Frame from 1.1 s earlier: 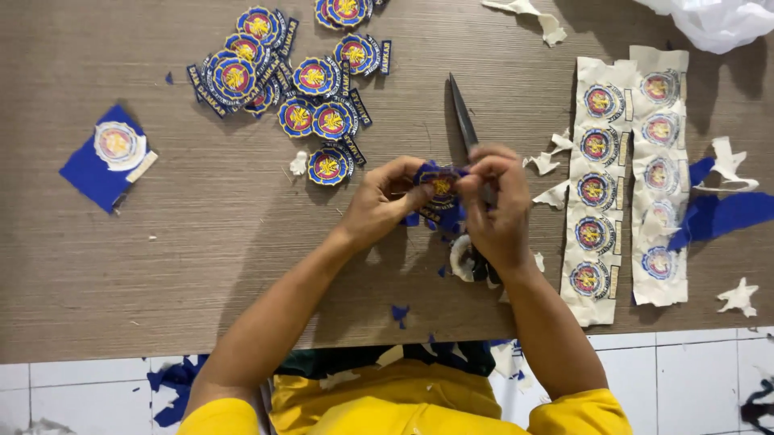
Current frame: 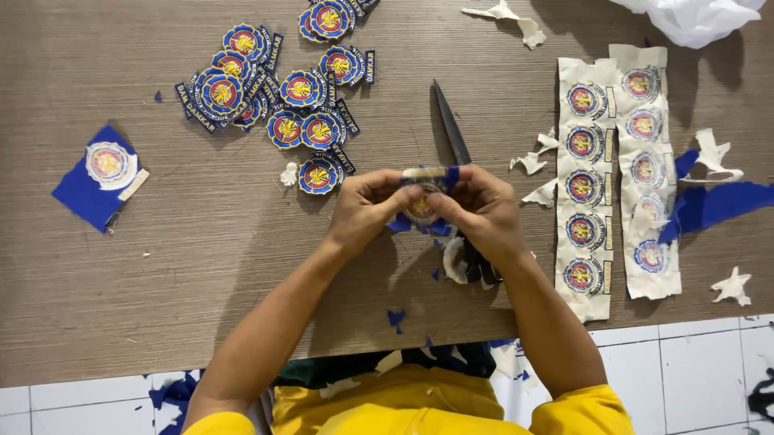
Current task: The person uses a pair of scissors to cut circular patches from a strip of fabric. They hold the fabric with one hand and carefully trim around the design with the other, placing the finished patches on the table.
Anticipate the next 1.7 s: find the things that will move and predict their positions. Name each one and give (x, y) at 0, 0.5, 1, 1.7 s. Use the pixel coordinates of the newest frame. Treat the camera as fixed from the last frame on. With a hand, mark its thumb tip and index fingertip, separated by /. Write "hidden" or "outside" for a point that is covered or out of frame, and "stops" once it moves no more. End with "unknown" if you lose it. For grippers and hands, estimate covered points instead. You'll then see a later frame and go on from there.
blue fabric piece with embroidered emblem: (426, 199) (433, 211) (426, 180) (437, 173)
left hand: (419, 189)/(420, 177) (431, 200)/(438, 182) (404, 192)/(419, 176) (422, 196)/(412, 150)
right hand: (422, 196)/(428, 176) (451, 167)/(448, 175) (491, 184)/(496, 120) (444, 197)/(477, 138)

